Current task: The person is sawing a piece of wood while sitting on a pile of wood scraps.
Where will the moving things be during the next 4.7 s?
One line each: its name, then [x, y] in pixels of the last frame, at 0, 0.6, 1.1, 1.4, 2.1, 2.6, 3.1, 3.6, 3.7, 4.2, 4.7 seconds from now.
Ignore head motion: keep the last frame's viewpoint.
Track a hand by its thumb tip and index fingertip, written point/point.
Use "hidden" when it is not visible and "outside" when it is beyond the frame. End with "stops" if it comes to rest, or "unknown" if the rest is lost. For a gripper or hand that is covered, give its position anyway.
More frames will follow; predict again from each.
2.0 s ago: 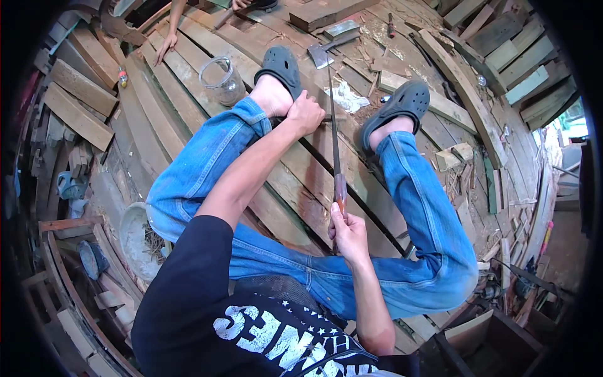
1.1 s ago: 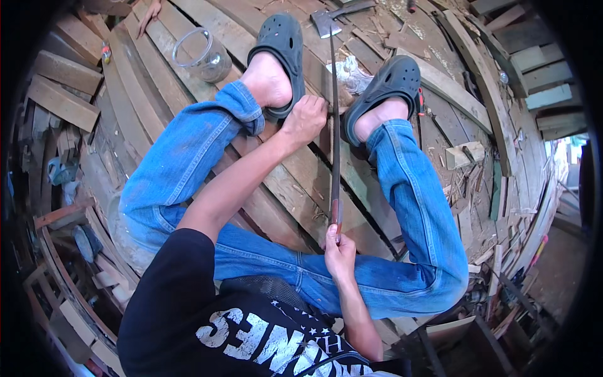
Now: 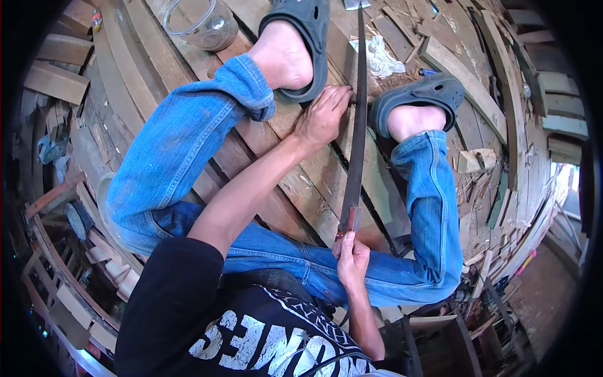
hand saw with red-brown handle: [356, 160] [373, 163] [435, 160] [452, 178] [458, 177] [446, 168] [441, 157] [427, 167] [420, 166] [390, 156] [358, 147]
wooden stick with thin metal rod: [327, 101] [327, 97] [315, 134] [308, 155] [361, 159] [364, 148] [359, 142] [344, 139] [340, 139] [327, 137] [315, 135]
left hand: [339, 109]/[350, 92] [338, 104]/[350, 90] [350, 103]/[352, 95] [341, 148]/[340, 124] [379, 169]/[382, 149] [378, 149]/[382, 156] [373, 139]/[367, 156] [380, 147]/[373, 125] [380, 147]/[372, 126] [356, 141]/[355, 126] [339, 139]/[346, 125]
right hand: [348, 232]/[338, 256] [361, 244]/[356, 267] [388, 256]/[384, 267] [405, 259]/[398, 269] [404, 259]/[397, 268] [396, 256]/[390, 264] [392, 252]/[387, 263] [393, 287]/[380, 283] [387, 288]/[376, 284] [383, 254]/[369, 267] [358, 218]/[348, 242]

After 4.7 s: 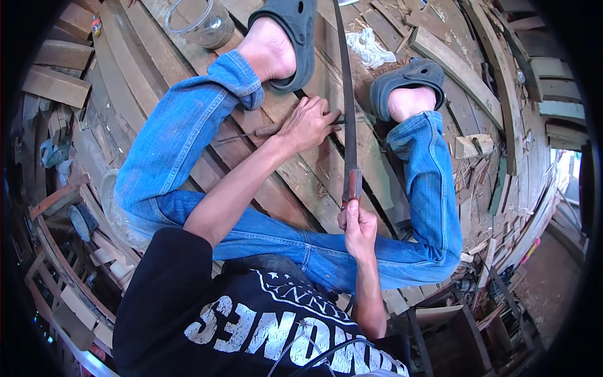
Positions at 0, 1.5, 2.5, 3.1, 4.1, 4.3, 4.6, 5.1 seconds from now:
hand saw with red-brown handle: [351, 132] [350, 133] [346, 149] [348, 154] [363, 145] [361, 145] [358, 147] [360, 157]
wooden stick with thin metal rod: [309, 123] [304, 123] [305, 120] [306, 120] [325, 115] [324, 110] [335, 107] [334, 107]
left hand: [332, 127]/[339, 112] [329, 119]/[324, 113] [328, 112]/[320, 109] [329, 107]/[321, 106] [340, 124]/[339, 116] [336, 112]/[337, 109] [344, 110]/[340, 109] [339, 112]/[335, 109]
right hand: [354, 201]/[345, 226] [356, 199]/[346, 224] [343, 212]/[338, 239] [347, 212]/[341, 236] [350, 207]/[336, 228] [346, 201]/[332, 221] [339, 196]/[325, 215] [348, 204]/[332, 227]

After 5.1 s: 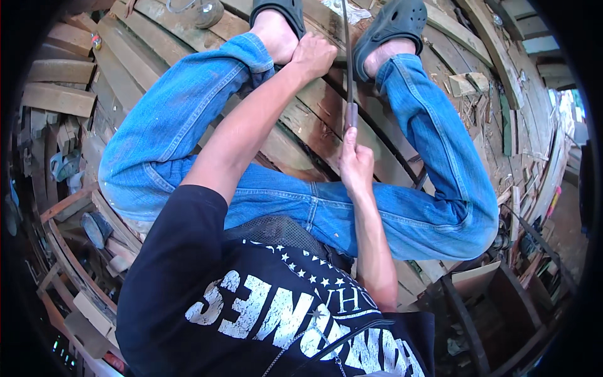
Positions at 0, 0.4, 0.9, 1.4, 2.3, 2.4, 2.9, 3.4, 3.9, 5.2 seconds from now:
hand saw with red-brown handle: [350, 80] [350, 82] [347, 80] [352, 74] [350, 77] [350, 78] [347, 82] [348, 87] [348, 82] [357, 49]
wooden stick with thin metal rod: [320, 57] [321, 59] [323, 59] [328, 57] [324, 57] [327, 57] [326, 59] [327, 67] [324, 61] [327, 29]
left hand: [325, 60]/[322, 59] [328, 57]/[324, 56] [330, 53]/[327, 53] [334, 52]/[329, 54] [331, 52]/[327, 54] [330, 53]/[327, 54] [331, 50]/[328, 52] [333, 59]/[329, 61] [330, 58]/[327, 58] [331, 30]/[326, 24]
right hand: [349, 127]/[339, 162] [360, 126]/[356, 161] [347, 126]/[338, 155] [335, 134]/[340, 147] [348, 132]/[339, 155] [345, 133]/[337, 157] [339, 135]/[329, 158] [349, 140]/[340, 172] [336, 141]/[339, 163] [355, 123]/[365, 114]

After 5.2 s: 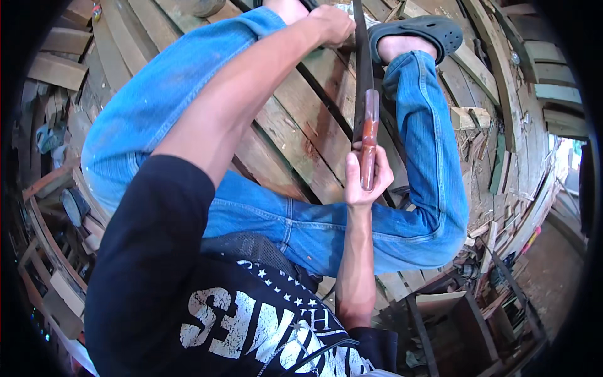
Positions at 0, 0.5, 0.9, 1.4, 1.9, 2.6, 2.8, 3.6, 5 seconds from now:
hand saw with red-brown handle: [365, 75] [365, 94] [370, 88] [372, 83] [373, 67] [369, 86] [366, 90] [374, 82] [370, 58]
wooden stick with thin metal rod: [337, 40] [342, 46] [339, 41] [345, 38] [344, 36] [343, 36] [341, 38] [349, 37] [349, 38]
left hand: [342, 42]/[337, 34] [339, 39]/[335, 36] [344, 36]/[340, 32] [346, 32]/[344, 27] [348, 29]/[345, 28] [346, 30]/[341, 30] [348, 34]/[342, 34] [350, 32]/[344, 34] [352, 37]/[348, 39]
right hand: [345, 157]/[358, 146] [353, 175]/[356, 163] [363, 169]/[364, 160] [363, 166]/[363, 157] [365, 144]/[366, 137] [363, 163]/[359, 180] [356, 165]/[354, 176] [354, 151]/[355, 169] [363, 123]/[365, 143]

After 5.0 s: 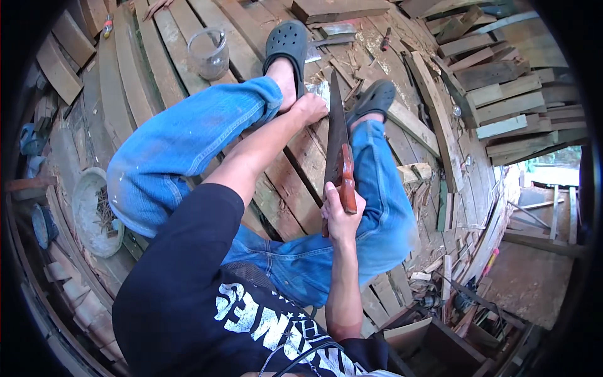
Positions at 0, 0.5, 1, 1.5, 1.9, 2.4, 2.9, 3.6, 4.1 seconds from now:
hand saw with red-brown handle: [336, 137] [332, 136] [335, 139] [339, 127] [330, 136] [339, 145] [333, 172] [347, 174] [353, 180]
left hand: [319, 112]/[315, 113] [319, 106]/[316, 107] [321, 106]/[318, 106] [323, 106]/[320, 106] [321, 108]/[319, 108] [320, 105]/[318, 106] [317, 103]/[315, 101] [318, 101]/[315, 100] [312, 99]/[310, 98]
right hand: [329, 184]/[330, 199] [314, 183]/[319, 198] [327, 187]/[329, 199] [337, 165]/[338, 161] [324, 191]/[328, 199] [344, 181]/[344, 188] [330, 221]/[332, 234] [329, 221]/[333, 238] [328, 226]/[333, 242]

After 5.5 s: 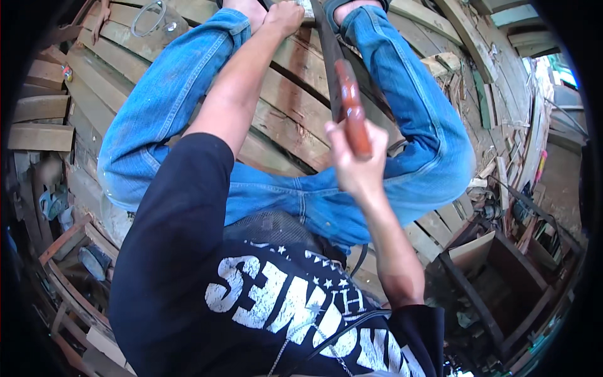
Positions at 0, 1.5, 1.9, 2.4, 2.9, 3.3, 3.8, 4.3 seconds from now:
hand saw with red-brown handle: [334, 58] [340, 64] [325, 67] [336, 38] [327, 46] [330, 39] [339, 40] [333, 37]
wooden stick with thin metal rod: [290, 24] [296, 24] [289, 24] [298, 21] [292, 24] [297, 26] [303, 24] [298, 25]
left hand: [296, 21]/[292, 22] [297, 18]/[294, 19] [299, 17]/[300, 16] [301, 18]/[299, 19] [299, 22]/[298, 21] [302, 24]/[300, 23] [308, 22]/[308, 19] [299, 24]/[298, 25]
right hand: [331, 138]/[340, 153] [336, 126]/[336, 124] [332, 135]/[338, 146] [331, 99]/[340, 110] [326, 98]/[333, 108] [326, 97]/[323, 89] [326, 102]/[325, 102] [322, 87]/[325, 89]

